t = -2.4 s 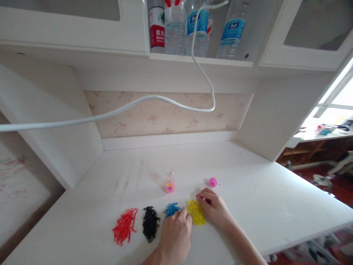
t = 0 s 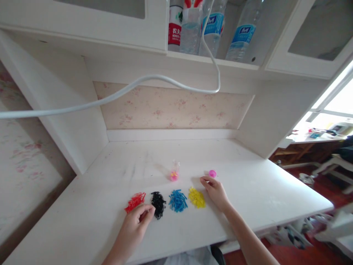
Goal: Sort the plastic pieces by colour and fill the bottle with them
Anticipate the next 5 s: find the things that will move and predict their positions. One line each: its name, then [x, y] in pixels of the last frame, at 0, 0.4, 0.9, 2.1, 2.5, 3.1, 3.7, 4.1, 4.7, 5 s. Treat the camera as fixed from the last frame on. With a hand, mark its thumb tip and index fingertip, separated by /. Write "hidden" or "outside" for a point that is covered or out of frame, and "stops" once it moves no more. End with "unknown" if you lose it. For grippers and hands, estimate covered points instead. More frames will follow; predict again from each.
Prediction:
yellow plastic piece: [200, 179] [188, 168] [177, 158] hidden hidden hidden hidden hidden hidden hidden
yellow plastic piece: hidden hidden hidden hidden [192, 196] [192, 185] [177, 162] hidden hidden hidden
yellow plastic piece: hidden hidden hidden hidden hidden hidden [197, 179] [198, 179] [187, 164] [176, 160]
left hand: [153, 211]/[155, 211] [151, 210]/[154, 212] [148, 213]/[152, 213] [186, 210]/[185, 214] [189, 201]/[191, 205] [189, 185]/[188, 188] [175, 161]/[176, 162] [172, 171]/[173, 173] [167, 218]/[173, 218] [165, 218]/[171, 221]
right hand: [201, 180]/[199, 181] [190, 167]/[188, 167] [178, 157]/[178, 157] [200, 181]/[196, 181] [199, 188]/[189, 185] [197, 187]/[194, 189] [201, 179]/[197, 181] [201, 179]/[197, 180] [191, 165]/[187, 165] [180, 160]/[177, 160]

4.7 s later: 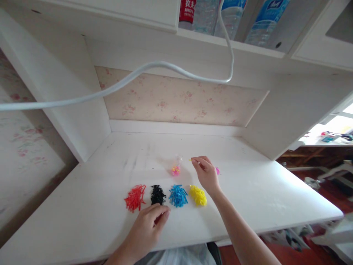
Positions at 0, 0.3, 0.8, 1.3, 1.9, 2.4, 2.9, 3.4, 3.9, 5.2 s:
yellow plastic piece: [190, 160] [180, 154] hidden hidden hidden hidden hidden hidden hidden hidden
yellow plastic piece: hidden hidden hidden hidden hidden hidden [205, 213] [204, 203] [180, 156] hidden
yellow plastic piece: hidden hidden hidden hidden hidden hidden hidden hidden [199, 186] [200, 173]
left hand: [167, 212]/[173, 213] [165, 213]/[171, 216] [165, 214]/[170, 218] [187, 206]/[186, 211] [194, 202]/[195, 207] [193, 195]/[193, 198] [203, 207]/[200, 210] [200, 205]/[201, 210] [180, 155]/[180, 155] [182, 213]/[185, 217]
right hand: [194, 161]/[190, 161] [183, 155]/[180, 155] [193, 158]/[190, 158] [205, 175]/[202, 176] [203, 181]/[199, 182] [201, 186]/[199, 190] [201, 186]/[197, 185] [200, 190]/[198, 191] [201, 189]/[198, 190] [201, 173]/[200, 175]

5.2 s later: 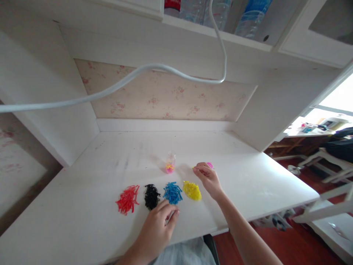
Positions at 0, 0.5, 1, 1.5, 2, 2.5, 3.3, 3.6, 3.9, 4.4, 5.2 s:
yellow plastic piece: [193, 169] [170, 150] [170, 152] hidden hidden hidden hidden hidden hidden hidden hidden
yellow plastic piece: hidden hidden hidden hidden hidden hidden [193, 191] [193, 192] [194, 190] [192, 179] [174, 154]
left hand: [176, 210]/[180, 213] [174, 213]/[178, 218] [173, 215]/[178, 219] [174, 214]/[178, 219] [185, 210]/[185, 214] [185, 197]/[189, 197] [187, 196]/[190, 198] [187, 197]/[190, 200] [186, 195]/[191, 197] [188, 184]/[189, 187] [173, 155]/[175, 152]
right hand: [195, 169]/[193, 171] [173, 149]/[171, 151] [173, 151]/[171, 152] [183, 155]/[181, 156] [194, 175]/[192, 176] [195, 184]/[190, 184] [196, 172]/[194, 174] stops

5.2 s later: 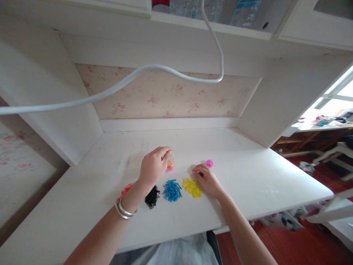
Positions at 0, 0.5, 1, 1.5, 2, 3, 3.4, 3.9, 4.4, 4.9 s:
yellow plastic piece: [192, 171] [193, 171] [190, 165] [169, 146] [171, 147] hidden hidden hidden hidden hidden
yellow plastic piece: hidden hidden hidden hidden hidden hidden [186, 184] [179, 170] [170, 150] hidden
left hand: [170, 153]/[172, 150] [166, 151]/[169, 148] [167, 203]/[171, 203] [164, 206]/[171, 206] [165, 207]/[172, 207] [184, 191]/[184, 194] [181, 189]/[184, 192] [177, 173]/[179, 172] [166, 151]/[168, 150] [163, 155]/[167, 153]
right hand: [195, 171]/[192, 173] [195, 171]/[192, 173] [194, 165]/[191, 167] [172, 147]/[169, 147] [173, 147]/[171, 147] [195, 171]/[193, 174] [191, 179]/[188, 178] [193, 176]/[191, 178] [194, 174]/[191, 176] [194, 173]/[192, 176]

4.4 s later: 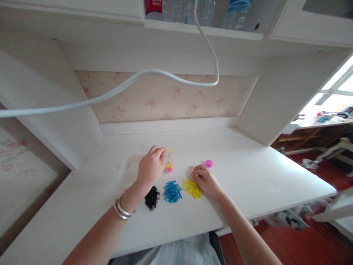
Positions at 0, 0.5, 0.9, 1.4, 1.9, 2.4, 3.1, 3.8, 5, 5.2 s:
yellow plastic piece: [191, 174] [192, 174] [192, 167] [167, 149] [166, 152] hidden hidden hidden hidden hidden
yellow plastic piece: hidden hidden hidden hidden hidden hidden [184, 188] [186, 179] [168, 152] [168, 156]
left hand: [165, 153]/[167, 151] [162, 156]/[165, 154] [158, 203]/[163, 202] [155, 204]/[162, 205] [155, 205]/[162, 205] [157, 206]/[163, 207] [183, 195]/[183, 198] [182, 186]/[185, 187] [165, 153]/[166, 154] [165, 153]/[166, 155]
right hand: [194, 174]/[191, 177] [194, 174]/[192, 177] [194, 166]/[193, 169] [168, 148]/[168, 150] [167, 151]/[167, 152] [183, 160]/[184, 161] [190, 175]/[187, 174] [188, 178]/[186, 180] [189, 176]/[187, 177] [189, 176]/[187, 176]

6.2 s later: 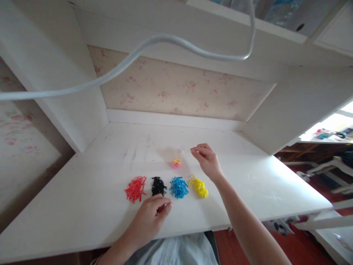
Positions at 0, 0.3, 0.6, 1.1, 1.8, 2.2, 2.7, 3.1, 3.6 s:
yellow plastic piece: [190, 150] [180, 149] hidden hidden hidden hidden hidden hidden hidden
yellow plastic piece: hidden hidden hidden hidden [193, 183] [192, 180] [194, 173] [185, 151] hidden
left hand: [171, 203]/[173, 210] [170, 205]/[172, 213] [170, 205]/[173, 213] [177, 206]/[180, 212] [191, 186]/[189, 189] [191, 183]/[188, 186] [191, 172]/[190, 174] [182, 150]/[181, 151] [181, 149]/[181, 150]
right hand: [193, 151]/[190, 152] [183, 147]/[181, 147] [190, 148]/[188, 148] [198, 172]/[195, 171] [199, 176]/[193, 175] [198, 176]/[194, 177] [197, 176]/[194, 176] [197, 176]/[193, 175] [197, 174]/[192, 171]

